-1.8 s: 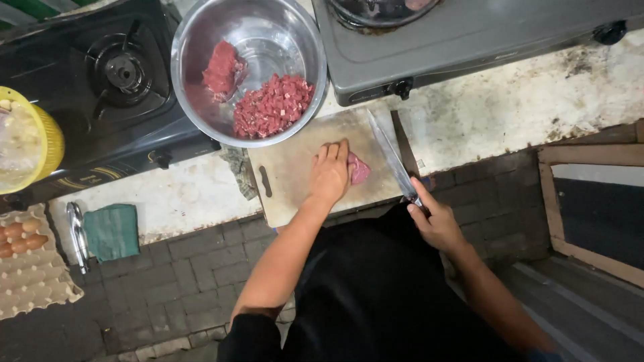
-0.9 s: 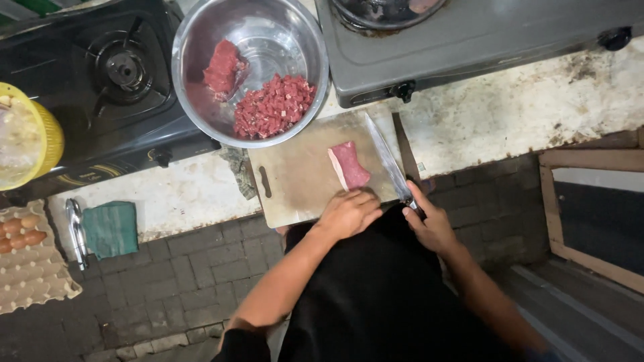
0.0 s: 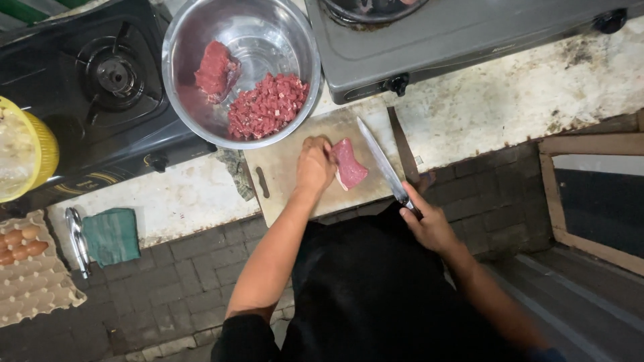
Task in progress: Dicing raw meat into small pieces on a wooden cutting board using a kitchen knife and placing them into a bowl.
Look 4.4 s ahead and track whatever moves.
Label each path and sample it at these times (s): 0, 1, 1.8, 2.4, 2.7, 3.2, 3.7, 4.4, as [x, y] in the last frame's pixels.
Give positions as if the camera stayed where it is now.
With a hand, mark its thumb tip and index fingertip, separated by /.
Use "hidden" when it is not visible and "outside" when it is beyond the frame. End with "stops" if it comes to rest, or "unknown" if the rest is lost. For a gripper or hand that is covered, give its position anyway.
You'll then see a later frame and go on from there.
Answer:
kitchen knife: [387, 169] [362, 168] [381, 189] [365, 177] [347, 154] [370, 184] [357, 175] [344, 159]
left hand: [333, 159]/[330, 154] [354, 163]/[352, 159] [354, 171]/[351, 166] [355, 169]/[351, 167] [354, 167]/[351, 162] [355, 172]/[351, 166] [351, 173]/[346, 168] [348, 171]/[343, 165]
right hand: [404, 214]/[405, 185] [383, 209]/[376, 184] [412, 242]/[406, 210] [393, 221]/[385, 193] [374, 197]/[365, 170] [402, 231]/[394, 204] [383, 216]/[376, 190] [372, 203]/[361, 175]

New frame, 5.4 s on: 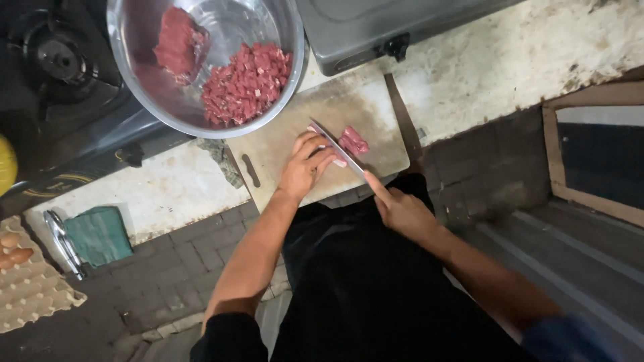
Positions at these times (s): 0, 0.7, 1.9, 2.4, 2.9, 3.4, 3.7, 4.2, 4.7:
kitchen knife: [344, 155] [368, 167] [332, 144] [341, 151] [357, 147] [369, 133] [377, 133] [373, 152] [390, 148]
slice of raw meat with a fat edge: [343, 148] [336, 160] [354, 149] [344, 155] [345, 162] [345, 162] [345, 162] [345, 162] [358, 156]
left hand: [337, 153]/[335, 150] [326, 159]/[328, 153] [328, 149]/[331, 147] [319, 159]/[321, 155] [311, 153]/[314, 150] [312, 169]/[320, 158] [295, 173]/[290, 163] [322, 158]/[320, 150] [349, 128]/[344, 129]
right hand: [378, 200]/[367, 173] [399, 214]/[394, 182] [367, 191]/[352, 163] [377, 192]/[364, 161] [384, 190]/[378, 157] [396, 183]/[392, 144] [404, 186]/[403, 146] [402, 202]/[400, 169] [411, 203]/[414, 165]

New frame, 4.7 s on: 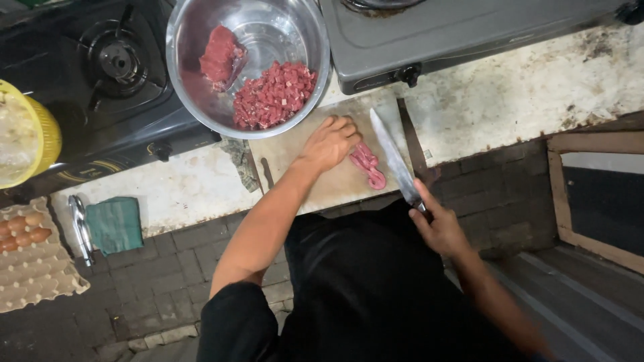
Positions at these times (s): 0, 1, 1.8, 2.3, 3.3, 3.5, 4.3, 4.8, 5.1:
kitchen knife: [395, 161] [383, 165] [386, 168] [390, 163] [386, 165] [378, 166] [387, 166] [389, 162] [391, 157]
slice of raw meat with a fat edge: [366, 163] [363, 166] [324, 163] [364, 162] [320, 163] [319, 162] [362, 161] stops
left hand: [360, 141]/[355, 142] [331, 162]/[334, 158] [316, 173]/[315, 160] [356, 165]/[360, 156] [303, 176]/[306, 169] [308, 174]/[304, 157] [359, 167]/[359, 158] [351, 154]/[355, 148] [351, 173]/[350, 167]
right hand: [413, 213]/[416, 178] [402, 210]/[404, 178] [403, 212]/[404, 180] [407, 210]/[410, 178] [404, 213]/[407, 182] [398, 211]/[399, 180] [402, 213]/[405, 183] [401, 213]/[405, 181] [406, 207]/[409, 177]

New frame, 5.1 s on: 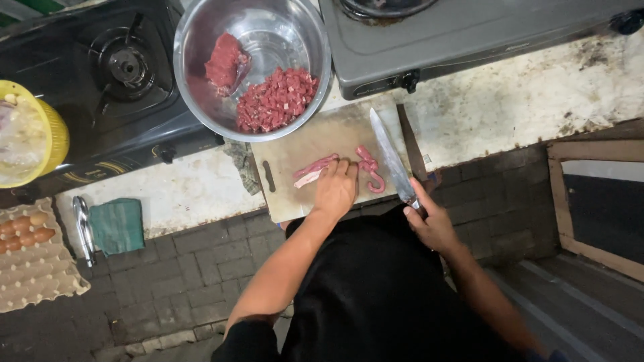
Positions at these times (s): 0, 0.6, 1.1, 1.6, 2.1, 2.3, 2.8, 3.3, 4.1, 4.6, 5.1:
kitchen knife: [393, 161] [384, 164] [379, 167] [392, 169] [390, 165] [399, 162] [382, 164] [391, 166] [379, 163] [379, 163] [400, 148]
slice of raw meat with a fat edge: [316, 170] [338, 160] [336, 166] [345, 171] [323, 165] [345, 159] [330, 163] [332, 164] [332, 162] [332, 163] [320, 171]
left hand: [353, 177]/[353, 171] [332, 161]/[336, 159] [332, 177]/[342, 174] [349, 164]/[354, 163] [366, 183]/[359, 179] [363, 160]/[356, 146] [330, 166]/[326, 157] [338, 173]/[329, 156] [338, 178]/[338, 163] [330, 176]/[335, 162] [383, 200]/[375, 185]

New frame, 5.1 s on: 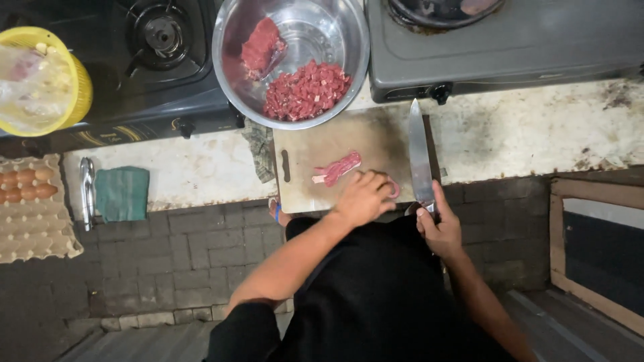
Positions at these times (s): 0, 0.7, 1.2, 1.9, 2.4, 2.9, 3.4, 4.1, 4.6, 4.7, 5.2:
kitchen knife: [421, 157] [417, 160] [409, 161] [402, 165] [384, 169] [379, 176] [385, 189] [356, 152] [366, 166] [366, 164] [366, 173]
slice of raw meat with a fat edge: [338, 168] [340, 164] [342, 167] [358, 163] [363, 170] [366, 174] [365, 169] [364, 176] stops
left hand: [396, 205]/[390, 190] [376, 172]/[375, 168] [337, 185]/[332, 185] [364, 168]/[354, 156] [371, 178]/[363, 160] [372, 172]/[370, 165] [368, 168]/[366, 162] [366, 168]/[364, 163] [368, 171]/[365, 167] [368, 174]/[366, 167] [361, 177]/[360, 173]
right hand: [422, 211]/[434, 183] [420, 213]/[432, 186] [415, 212]/[424, 185] [410, 218]/[419, 189] [404, 216]/[401, 188] [405, 224]/[399, 199] [417, 239]/[407, 211] [384, 200]/[375, 172] [390, 210]/[386, 183] [388, 205]/[385, 179] [393, 219]/[387, 194]

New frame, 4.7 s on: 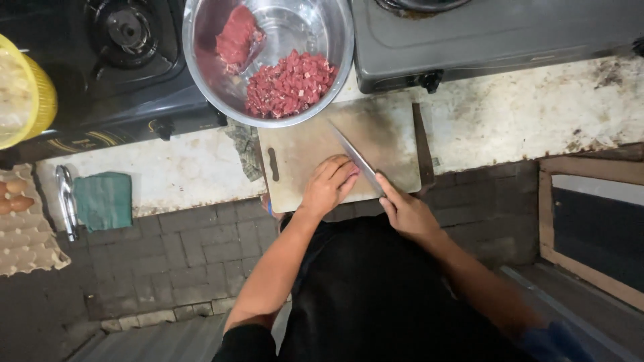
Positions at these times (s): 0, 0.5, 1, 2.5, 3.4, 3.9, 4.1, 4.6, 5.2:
kitchen knife: [357, 160] [357, 169] [354, 168] [352, 165] [352, 181] [326, 155] [349, 176] [330, 163] [344, 182]
slice of raw meat with a fat edge: [357, 173] [354, 170] [350, 164] [339, 173] [341, 167] stops
left hand: [359, 171]/[356, 165] [352, 174]/[351, 170] [349, 171]/[348, 167] [347, 183]/[340, 171] [343, 176]/[339, 171] [338, 175]/[338, 170] [337, 172]/[334, 167] [334, 184]/[333, 179] [334, 179]/[332, 174]
right hand: [382, 202]/[377, 175] [387, 215]/[380, 189] [385, 215]/[374, 189] [380, 209]/[370, 181] [387, 229]/[374, 202] [357, 201]/[345, 174] [380, 223]/[371, 193] [366, 205]/[355, 177] [381, 228]/[369, 198]

